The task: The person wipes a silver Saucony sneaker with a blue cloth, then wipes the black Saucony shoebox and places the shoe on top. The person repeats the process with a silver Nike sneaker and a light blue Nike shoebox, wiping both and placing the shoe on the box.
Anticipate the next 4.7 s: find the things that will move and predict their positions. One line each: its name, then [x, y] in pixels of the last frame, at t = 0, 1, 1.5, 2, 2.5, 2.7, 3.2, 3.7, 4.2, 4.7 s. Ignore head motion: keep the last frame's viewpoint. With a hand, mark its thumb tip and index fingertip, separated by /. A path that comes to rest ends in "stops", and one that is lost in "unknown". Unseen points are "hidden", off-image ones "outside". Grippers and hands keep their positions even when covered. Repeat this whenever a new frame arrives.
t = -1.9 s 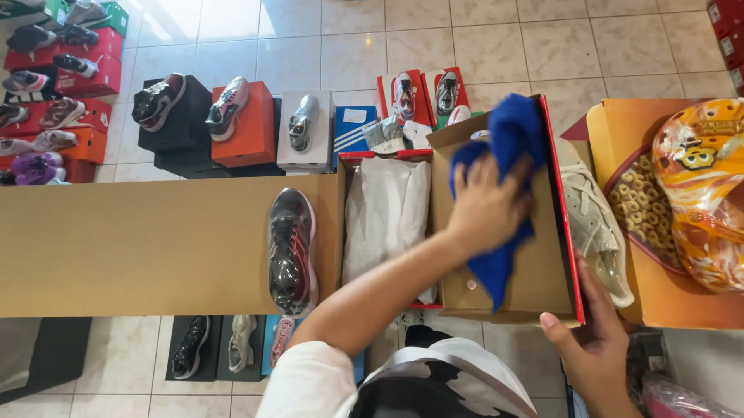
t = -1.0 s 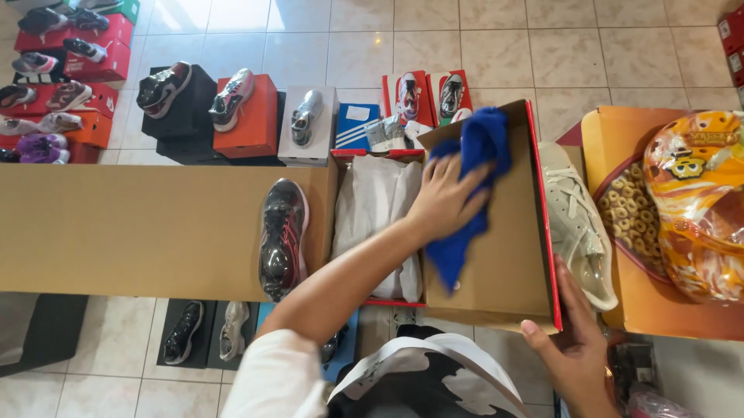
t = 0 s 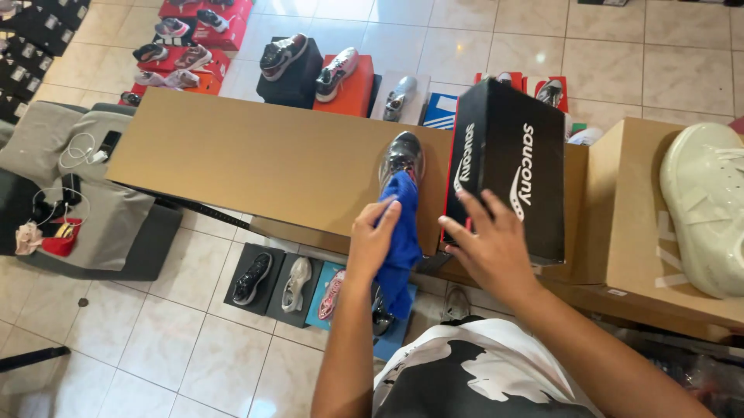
blue cloth: [399, 242] [449, 243] [481, 202] [419, 225] [557, 208] [576, 214] [666, 212] [389, 314] [395, 288] [389, 274]
black Saucony shoebox: [509, 174] [529, 179] [540, 178] stops
shiny black and silver Saucony sneaker: [401, 168] [401, 168] [401, 168] [396, 177] [528, 142] [554, 155] [560, 172] hidden hidden hidden
plastic-wrapped blue, black and white Nike sneaker: [382, 290] [382, 290] [382, 290] [382, 290] [382, 290] [382, 290] [382, 290] [382, 290] [382, 290] [366, 312]
left hand: [397, 206]/[400, 200] [480, 209]/[467, 181] [474, 172]/[482, 146] [398, 201]/[379, 187] [539, 223]/[490, 148] [577, 218]/[525, 158] [523, 206]/[508, 171] [317, 334]/[322, 325] [369, 336]/[372, 338] [369, 319]/[374, 319]
right hand: [449, 243]/[441, 219] [505, 237]/[520, 212] [459, 233]/[499, 175] [412, 206]/[430, 188] [548, 200]/[585, 166] [576, 195]/[605, 171] [646, 253]/[692, 200] [391, 336]/[388, 302] [394, 291]/[391, 276] [392, 281]/[387, 271]

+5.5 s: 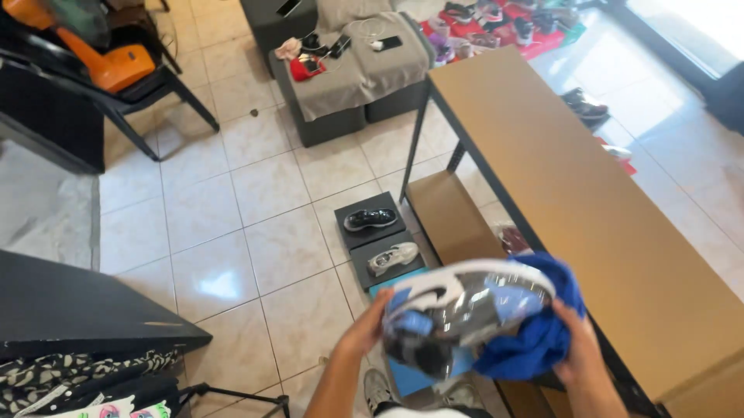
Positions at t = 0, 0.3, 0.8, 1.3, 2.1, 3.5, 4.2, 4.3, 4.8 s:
blue cloth: [541, 331] [681, 343] outside [606, 271] outside [693, 223] [640, 171] [643, 163] [726, 228]
plastic-wrapped blue, black and white Nike sneaker: [463, 313] [555, 304] [643, 259] [653, 224] [581, 272] [551, 202] [506, 265] [512, 255] [543, 203]
left hand: [390, 291]/[402, 290] [460, 347]/[446, 253] [574, 358]/[558, 242] [574, 305]/[551, 219] [555, 336]/[560, 240] [563, 274]/[529, 204] [548, 290]/[519, 210] [540, 277]/[511, 200] [523, 274]/[496, 189]
right hand: [557, 305]/[551, 296] [727, 315]/[698, 290] outside [542, 318]/[528, 268] outside/[692, 217] [571, 276]/[571, 232] [569, 199]/[566, 187] [512, 226]/[522, 194] [622, 258]/[646, 225]

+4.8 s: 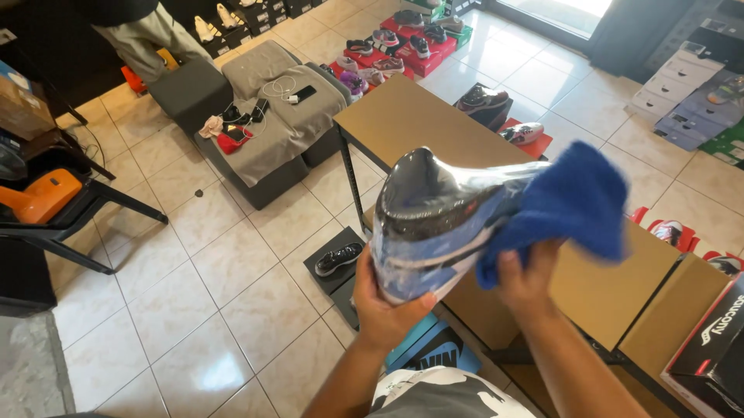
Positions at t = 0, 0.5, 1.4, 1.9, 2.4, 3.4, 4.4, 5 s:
blue cloth: [564, 209] [571, 190] [480, 290] [474, 206] [524, 112] [542, 190] [418, 335] [466, 245]
plastic-wrapped blue, black and white Nike sneaker: [442, 223] [462, 229] [456, 225] [444, 153] [453, 211] [447, 244] [470, 312] [408, 274]
left hand: [431, 299]/[390, 235] [384, 270]/[370, 232] [362, 246]/[394, 231] [378, 237]/[419, 226] [394, 244]/[441, 246] [362, 270]/[349, 245] [406, 279]/[409, 229] [381, 272]/[406, 268]
right hand: [506, 253]/[516, 221] [477, 202]/[477, 160] [442, 314]/[470, 281] [406, 282]/[439, 282] [494, 156]/[531, 102] [577, 226]/[557, 172] [469, 277]/[433, 270] [435, 309]/[432, 258]

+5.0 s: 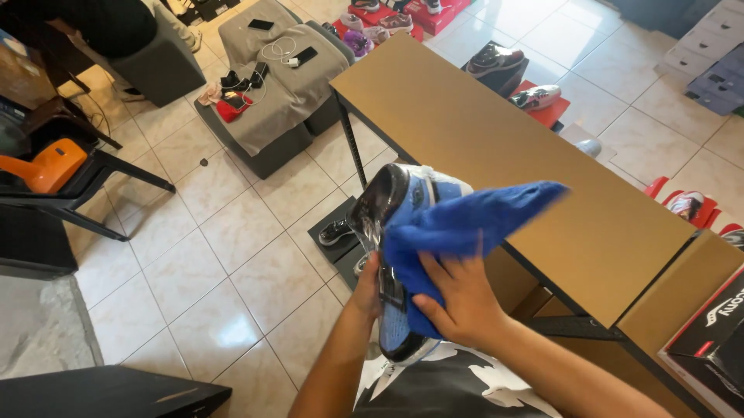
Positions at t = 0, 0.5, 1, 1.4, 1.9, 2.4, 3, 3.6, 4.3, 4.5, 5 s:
blue cloth: [453, 232] [426, 231] [509, 224] [523, 252] [503, 208] [479, 372] [508, 289] [516, 289] [502, 291] [544, 278] [554, 271]
plastic-wrapped blue, black and white Nike sneaker: [401, 255] [390, 246] [435, 278] [455, 256] [485, 272] [503, 326] [466, 222] [476, 234] [553, 225] [576, 223] [577, 216]
left hand: [373, 254]/[400, 249] [366, 237]/[398, 232] [397, 254]/[430, 252] [406, 241]/[436, 242] [455, 300]/[478, 234] [509, 305]/[548, 278] [432, 248]/[438, 216] [435, 240]/[438, 210] [525, 213]/[530, 194] [561, 207]/[563, 197] [548, 197]/[548, 201]
right hand: [418, 298]/[418, 245] [397, 296]/[404, 240] [507, 212]/[503, 191] [521, 203]/[495, 182] [600, 246]/[518, 207] [548, 302]/[498, 264] [456, 340]/[469, 284] [504, 387]/[480, 335] [550, 272]/[539, 257] [575, 258]/[579, 248] [578, 252]/[585, 247]

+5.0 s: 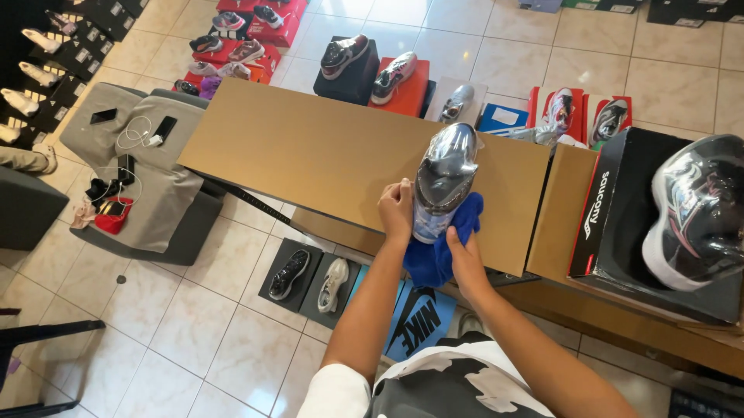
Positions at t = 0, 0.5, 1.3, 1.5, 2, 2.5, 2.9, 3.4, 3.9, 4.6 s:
blue cloth: [442, 250] [475, 248] [432, 328] [444, 337] [503, 319] [493, 321] [493, 322] [428, 330] [429, 307] [439, 351]
plastic-wrapped blue, black and white Nike sneaker: [444, 182] [438, 173] [429, 185] stops
light blue Nike shoebox: [418, 322] [418, 322] [418, 322] [418, 322] [418, 322] [418, 322] [418, 322] [418, 322] [410, 330] [400, 385]
left hand: [409, 181]/[413, 183] [450, 222]/[406, 180] [387, 299]/[375, 280] [455, 344]/[429, 310] [494, 297]/[479, 281] [495, 289]/[476, 283] [476, 310]/[469, 295] [409, 373]/[407, 373] [396, 351]/[386, 359] [369, 409]/[365, 417]
right hand: [448, 226]/[459, 211] [508, 233]/[515, 224] [442, 313]/[440, 301] [445, 323]/[446, 307] [496, 290]/[504, 294] [498, 291]/[500, 305] [496, 316]/[524, 305] [435, 324]/[432, 315] [424, 306]/[430, 294] [444, 343]/[443, 337]

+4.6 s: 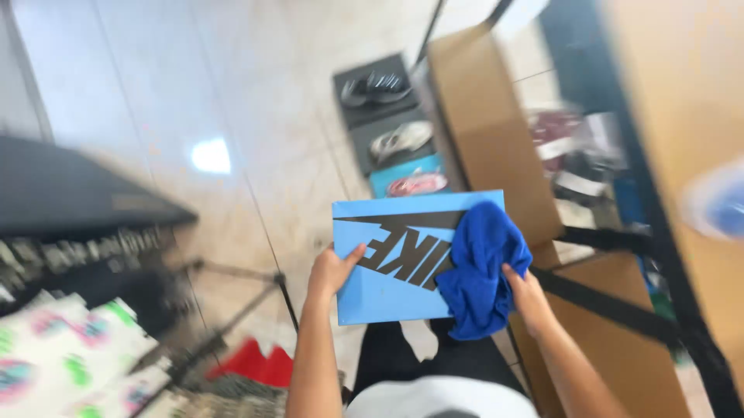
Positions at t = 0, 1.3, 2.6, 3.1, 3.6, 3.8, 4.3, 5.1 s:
blue cloth: [482, 269] outside outside outside outside outside outside outside
plastic-wrapped blue, black and white Nike sneaker: [718, 203] [718, 203] [718, 203] [718, 203] [718, 203] [718, 203] outside outside
light blue Nike shoebox: [416, 258] outside outside outside outside outside outside outside
left hand: [367, 248]/[347, 250] outside outside outside outside outside outside outside
right hand: [503, 268]/[498, 262] outside outside outside outside outside outside outside

